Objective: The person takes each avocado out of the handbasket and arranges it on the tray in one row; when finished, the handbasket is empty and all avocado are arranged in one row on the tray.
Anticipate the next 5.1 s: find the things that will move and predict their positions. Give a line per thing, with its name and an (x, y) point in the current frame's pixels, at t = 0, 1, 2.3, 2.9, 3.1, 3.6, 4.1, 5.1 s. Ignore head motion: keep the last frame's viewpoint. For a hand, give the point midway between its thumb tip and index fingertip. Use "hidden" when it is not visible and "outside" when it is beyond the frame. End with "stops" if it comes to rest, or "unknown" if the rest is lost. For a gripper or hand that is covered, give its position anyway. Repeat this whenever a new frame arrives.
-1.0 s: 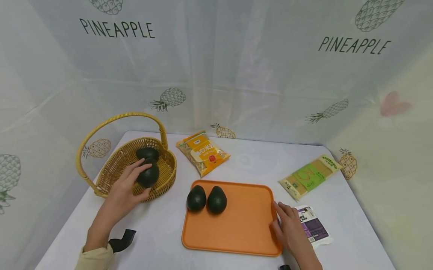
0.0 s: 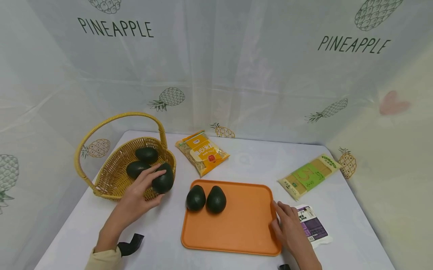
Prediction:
dark green avocado: (163, 178) (178, 183) (196, 191) (203, 190) (206, 190) (212, 193) (220, 196) (234, 199)
left hand: (163, 187) (179, 192) (198, 203) (205, 201) (208, 202) (218, 202) (227, 205) (241, 209)

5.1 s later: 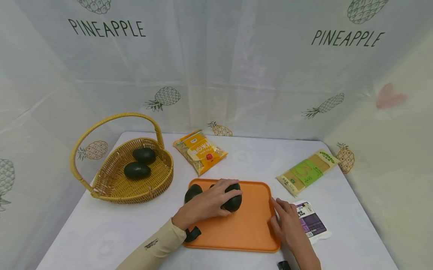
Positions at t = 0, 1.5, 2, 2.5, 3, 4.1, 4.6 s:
left hand: (239, 207) (246, 206) (243, 208) (243, 207) (242, 201) (203, 183) (180, 178)

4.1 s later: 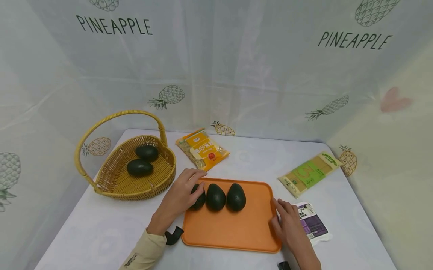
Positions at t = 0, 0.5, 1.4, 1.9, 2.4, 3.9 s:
left hand: (206, 182) (183, 177) (152, 168) (144, 162) (143, 170) (143, 173)

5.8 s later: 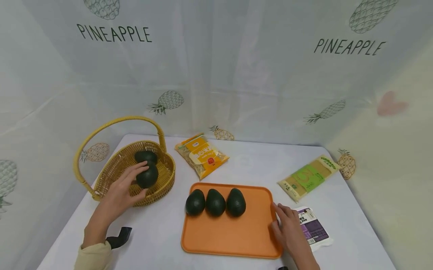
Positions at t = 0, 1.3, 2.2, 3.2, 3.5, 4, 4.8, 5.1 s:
dark green avocado: (147, 175) (160, 175) (176, 182) (196, 187) (205, 191) (216, 190) (229, 192) (231, 191)
left hand: (144, 181) (163, 186) (177, 193) (197, 199) (206, 203) (218, 205) (232, 202) (234, 201)

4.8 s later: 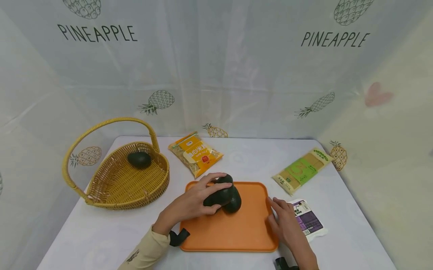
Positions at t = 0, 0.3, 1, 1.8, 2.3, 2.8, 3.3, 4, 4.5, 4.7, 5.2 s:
dark green avocado: (223, 190) (225, 188) (235, 190) (242, 193) (243, 194) (249, 194) (254, 197) (250, 197) stops
left hand: (226, 199) (228, 198) (239, 199) (248, 202) (252, 203) (257, 204) (263, 207) (259, 208) (260, 209) (260, 208) (253, 202)

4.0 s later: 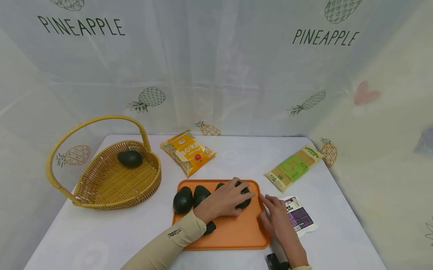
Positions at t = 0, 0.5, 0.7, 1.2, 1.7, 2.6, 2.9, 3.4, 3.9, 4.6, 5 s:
left hand: (251, 205) (253, 207) (253, 205) (246, 200) (233, 194) (213, 186) (205, 182) (174, 168) (146, 165) (130, 154) (132, 156)

